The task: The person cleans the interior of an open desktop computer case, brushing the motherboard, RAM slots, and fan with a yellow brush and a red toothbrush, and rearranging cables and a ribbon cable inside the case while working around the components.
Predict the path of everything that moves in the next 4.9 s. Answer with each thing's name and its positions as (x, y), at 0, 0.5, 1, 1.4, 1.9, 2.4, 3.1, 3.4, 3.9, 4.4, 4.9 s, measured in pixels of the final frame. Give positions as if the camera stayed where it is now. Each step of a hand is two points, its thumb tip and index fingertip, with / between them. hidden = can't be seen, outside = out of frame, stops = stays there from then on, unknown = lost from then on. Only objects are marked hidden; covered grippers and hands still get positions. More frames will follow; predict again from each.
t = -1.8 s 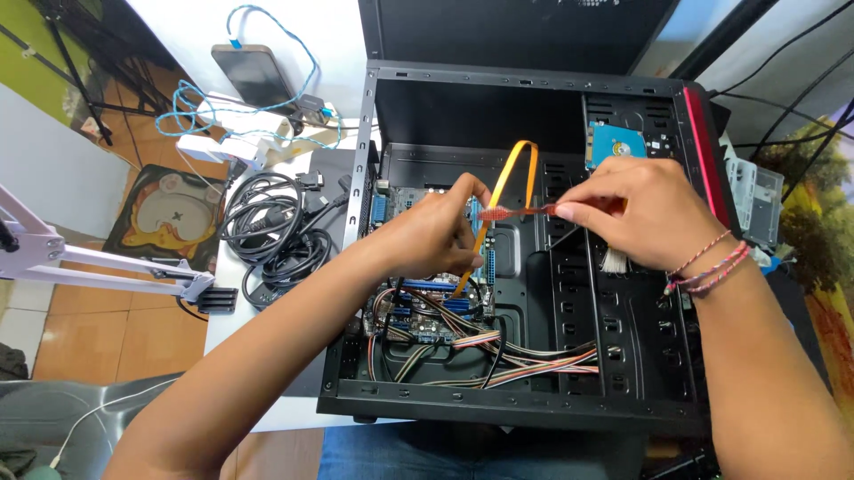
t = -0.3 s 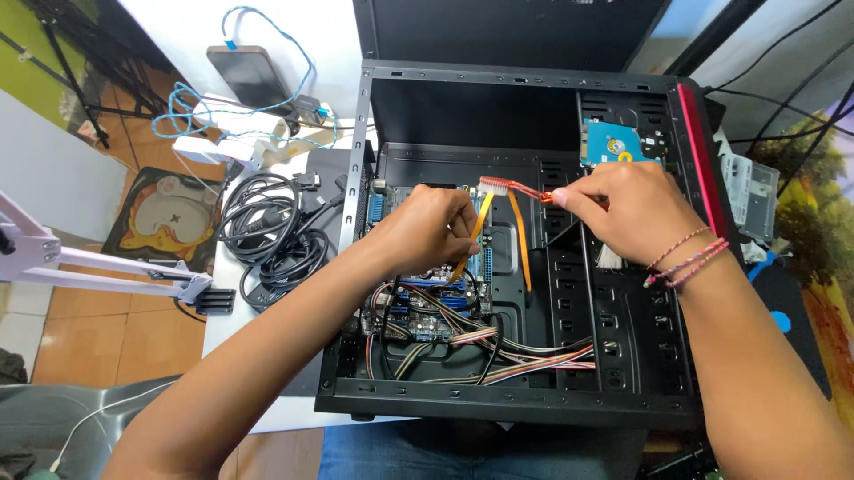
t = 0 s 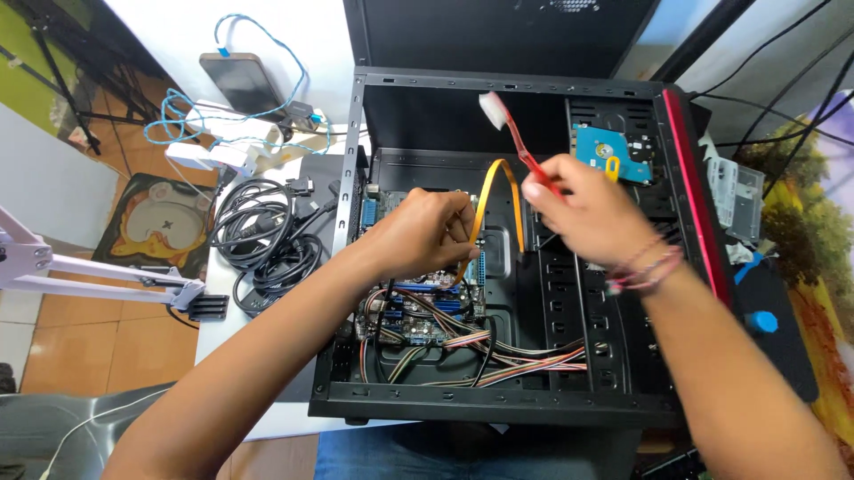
red toothbrush: (530, 163) (545, 145) (533, 159) (533, 149) (558, 221) (556, 218) (562, 204) (553, 220) (557, 214) (558, 220) (558, 224)
orange SATA cable: (483, 200) (511, 218) (511, 252) (503, 249) (492, 243) (491, 238) (491, 232) stops
left hand: (474, 253)/(462, 238) (473, 291)/(471, 275) (508, 251)/(494, 171) (513, 246)/(515, 178) (495, 252)/(511, 175) (494, 251)/(512, 176) (492, 254)/(515, 173) stops
right hand: (528, 190)/(529, 190) (520, 166)/(535, 141) (507, 204)/(519, 148) (526, 182)/(523, 161) (571, 221)/(566, 212) (576, 216)/(576, 208) (579, 205)/(581, 203) (570, 220)/(576, 219) (574, 218)/(582, 212) (575, 220)/(580, 214) (572, 223)/(578, 220)

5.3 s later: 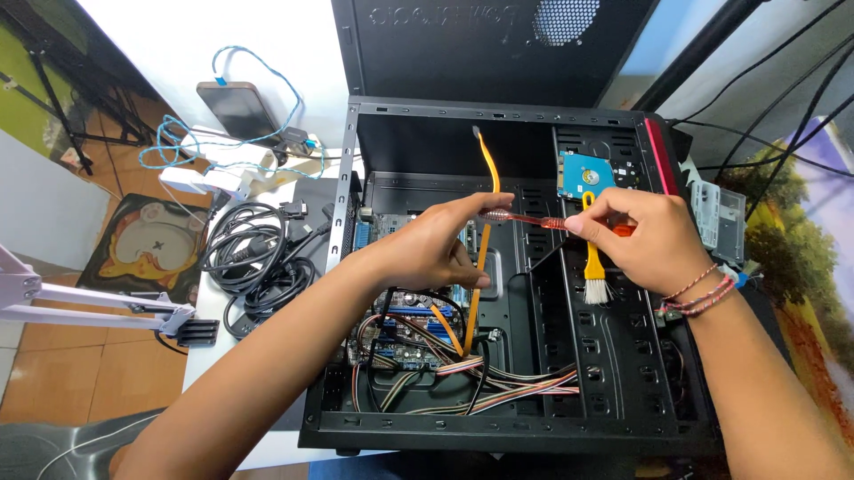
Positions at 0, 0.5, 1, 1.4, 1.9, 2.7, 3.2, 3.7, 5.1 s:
red toothbrush: (555, 224) (565, 233) (550, 161) (522, 162) (515, 172) (545, 233) (543, 248) (552, 211) (549, 217)
orange SATA cable: (482, 256) (481, 259) (486, 276) (494, 279) (487, 275) (476, 278) stops
left hand: (483, 279)/(504, 196) (480, 285)/(509, 199) (481, 316)/(510, 256) (489, 324)/(508, 287) (505, 268)/(504, 171) (494, 273)/(508, 190) (494, 274)/(507, 185) (495, 274)/(509, 188) (494, 288)/(509, 162)
right hand: (572, 226)/(580, 228) (581, 227)/(595, 227) (565, 185)/(568, 197) (498, 206)/(514, 191) (490, 233)/(512, 210) (560, 236)/(558, 238) (558, 252)/(553, 254) (566, 216)/(568, 215) (562, 221)/(562, 219)

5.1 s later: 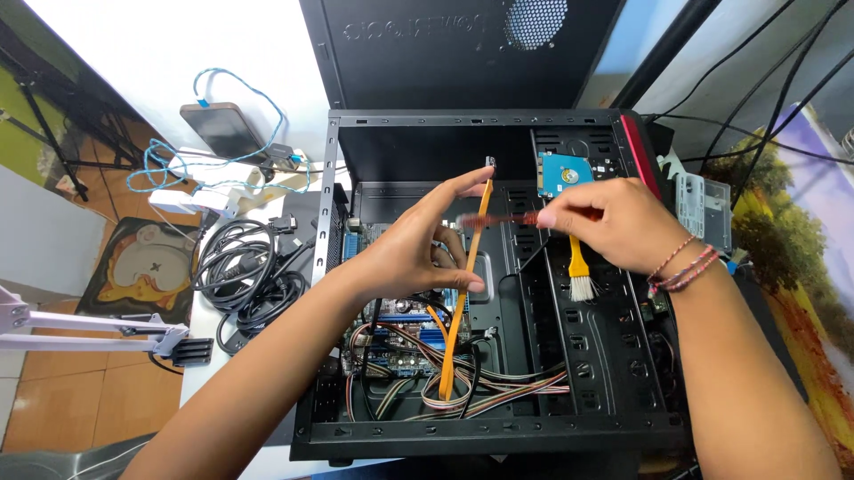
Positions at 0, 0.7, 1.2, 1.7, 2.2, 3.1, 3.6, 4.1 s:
red toothbrush: (534, 219) (545, 200) (574, 157) (610, 172) (603, 182) (581, 194) stops
orange SATA cable: (463, 288) (461, 289) (465, 287) (468, 289) (462, 292) (475, 172) (454, 217) (379, 204)
left hand: (481, 294)/(489, 168) (478, 280)/(478, 150) (482, 278)/(485, 161) (483, 271)/(493, 187) (482, 262)/(484, 163) (456, 228)/(441, 143) (466, 234)/(458, 220) (459, 258)/(473, 209)
right hand: (546, 223)/(547, 220) (557, 202)/(563, 208) (599, 165)/(592, 177) (614, 181)/(625, 188) (576, 181)/(585, 159) (527, 221)/(547, 195) (483, 319)/(464, 301) (469, 310)/(468, 308)

